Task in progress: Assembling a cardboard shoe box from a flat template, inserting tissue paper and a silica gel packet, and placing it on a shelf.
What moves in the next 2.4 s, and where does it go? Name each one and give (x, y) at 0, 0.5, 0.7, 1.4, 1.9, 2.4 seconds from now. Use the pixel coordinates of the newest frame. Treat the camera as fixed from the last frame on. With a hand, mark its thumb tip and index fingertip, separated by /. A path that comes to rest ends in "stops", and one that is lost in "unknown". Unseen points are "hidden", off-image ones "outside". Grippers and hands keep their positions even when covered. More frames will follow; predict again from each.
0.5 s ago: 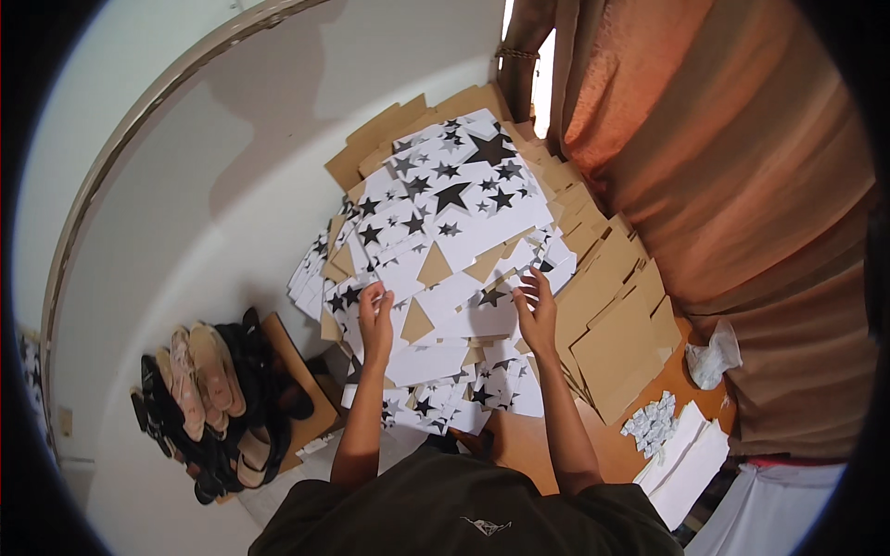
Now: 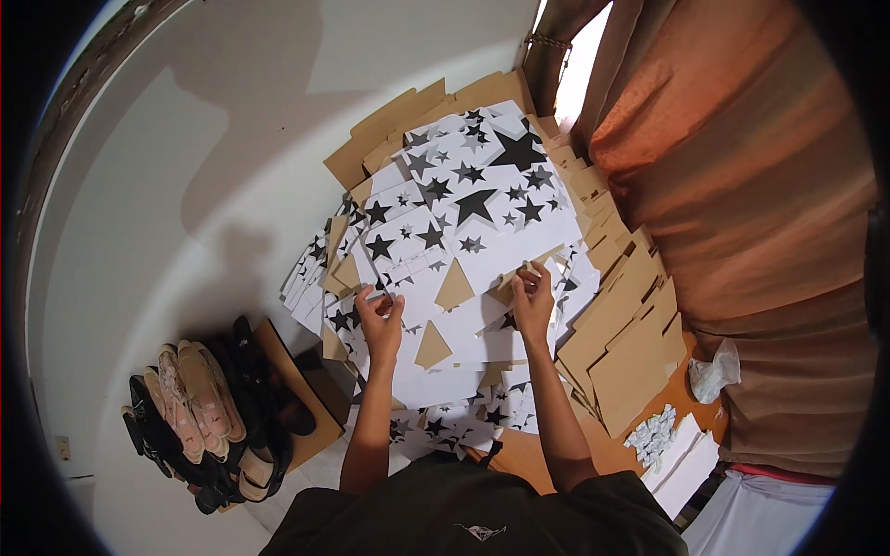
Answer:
star-patterned cardboard shoe box template: (466, 229) (472, 220) (487, 228) (649, 394) (690, 470) (681, 497)
left hand: (400, 300)/(372, 286) (397, 296)/(385, 281) (398, 315)/(385, 299) (549, 441)/(552, 418) (614, 495)/(616, 485) (608, 532)/(633, 515)
right hand: (515, 278)/(534, 263) (524, 258)/(534, 257) (544, 278)/(556, 271) (649, 437)/(660, 419) (661, 487)/(656, 469) (662, 494)/(663, 486)

